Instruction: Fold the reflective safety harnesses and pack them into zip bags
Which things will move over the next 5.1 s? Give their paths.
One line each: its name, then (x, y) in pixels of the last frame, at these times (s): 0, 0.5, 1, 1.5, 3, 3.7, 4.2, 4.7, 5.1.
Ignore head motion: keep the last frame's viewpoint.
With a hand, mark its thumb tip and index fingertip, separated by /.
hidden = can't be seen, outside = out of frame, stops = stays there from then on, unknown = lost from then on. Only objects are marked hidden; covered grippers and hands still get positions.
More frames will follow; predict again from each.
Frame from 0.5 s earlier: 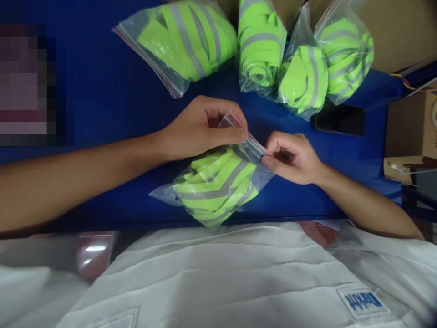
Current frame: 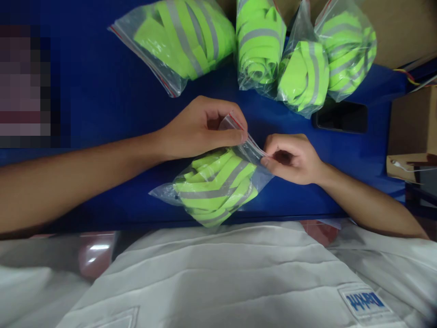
zip bag of bundled neon harness: (216, 183) (216, 186) (217, 188) (218, 188) (220, 163) (230, 161) stops
left hand: (252, 140)/(245, 139) (250, 144)/(247, 143) (255, 147)/(250, 147) (255, 149)/(251, 149) (238, 104)/(234, 112) (237, 103)/(235, 108) (232, 117)/(240, 111) unknown
right hand: (260, 163)/(273, 166) (259, 160)/(268, 161) (256, 159)/(264, 160) (253, 156)/(261, 157) (276, 144)/(291, 159) (288, 124)/(288, 145) (276, 135)/(280, 129) (269, 132)/(277, 129) (262, 140)/(274, 134)

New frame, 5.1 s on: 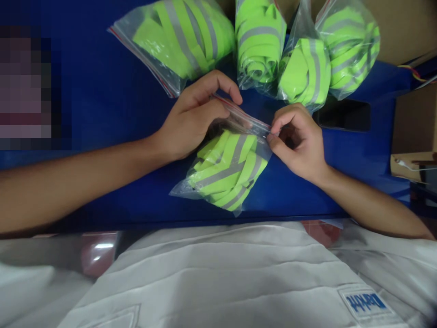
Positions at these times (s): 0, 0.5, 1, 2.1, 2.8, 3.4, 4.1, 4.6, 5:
zip bag of bundled neon harness: (228, 164) (224, 167) (223, 167) (226, 171) (228, 172) (229, 175) stops
left hand: (227, 116)/(236, 102) (226, 116)/(236, 103) (229, 117)/(237, 105) (235, 123)/(247, 122) (242, 125)/(257, 123) (239, 126)/(250, 128) (251, 125)/(243, 126) (250, 114)/(240, 126) (258, 125)/(240, 132)
right hand: (261, 139)/(274, 134) (258, 143)/(261, 137) (262, 140)/(263, 137) (265, 139)/(257, 138) (257, 138)/(255, 138) (265, 139)/(244, 133) (267, 139)/(242, 135) (265, 140)/(249, 127) (265, 140)/(253, 129)

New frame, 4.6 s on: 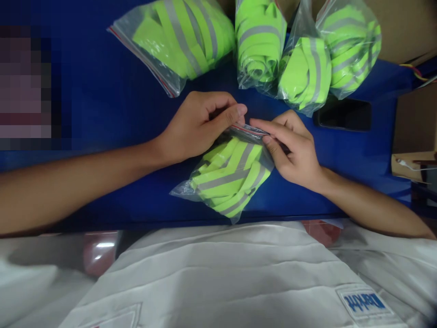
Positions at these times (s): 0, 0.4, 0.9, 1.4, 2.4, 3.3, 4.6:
zip bag of bundled neon harness: (230, 174) (230, 176) (226, 179) (222, 186) (221, 191) (220, 192) (216, 195)
left hand: (250, 113)/(241, 126) (258, 125)/(240, 132) (252, 120)/(238, 136) (250, 135)/(244, 142) (253, 145)/(248, 147) (255, 153)/(247, 153) (251, 151)/(244, 153)
right hand: (266, 140)/(249, 127) (266, 140)/(253, 129) (264, 148)/(244, 136) (251, 154)/(251, 150) (257, 148)/(255, 152) (257, 149)/(254, 154) (259, 143)/(256, 149)

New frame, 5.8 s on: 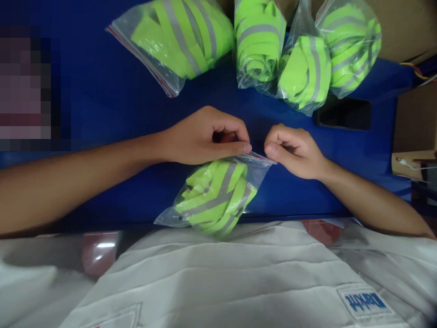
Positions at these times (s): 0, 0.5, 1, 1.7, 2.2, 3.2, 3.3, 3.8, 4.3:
zip bag of bundled neon harness: (216, 194) (216, 194) (217, 194) (236, 171) hidden hidden hidden hidden hidden
left hand: (250, 148)/(241, 152) (252, 148)/(245, 152) (252, 147)/(245, 151) (252, 116)/(241, 127) unknown
right hand: (261, 156)/(271, 160) (262, 153)/(260, 158) (259, 162)/(266, 160) (303, 116)/(280, 129) (287, 119)/(266, 131) unknown

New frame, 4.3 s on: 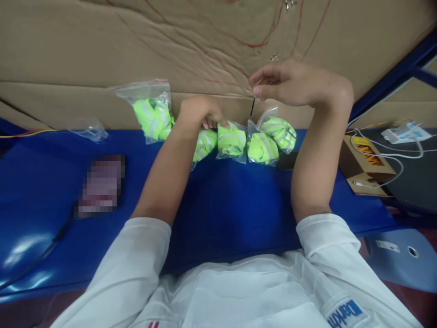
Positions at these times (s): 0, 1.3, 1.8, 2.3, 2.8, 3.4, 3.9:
zip bag of folded neon harness: (204, 144) hidden (185, 44) outside (192, 93) (197, 124) (197, 124)
zip bag of rolled neon harness: (232, 142) (249, 127) (240, 135) (240, 135) (240, 135) (240, 135) (245, 134)
right hand: (253, 93)/(248, 89) (260, 113)/(266, 112) (226, 130)/(209, 83) (210, 114)/(192, 28) (198, 102)/(198, 95) (248, 101)/(250, 101) (250, 116)/(248, 111)

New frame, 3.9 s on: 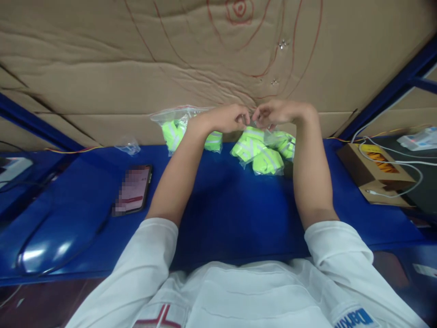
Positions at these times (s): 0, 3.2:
zip bag of rolled neon harness: (249, 144) (236, 130)
left hand: (241, 128)/(248, 128) (231, 88)/(239, 83)
right hand: (256, 128)/(254, 124) (246, 95)/(241, 88)

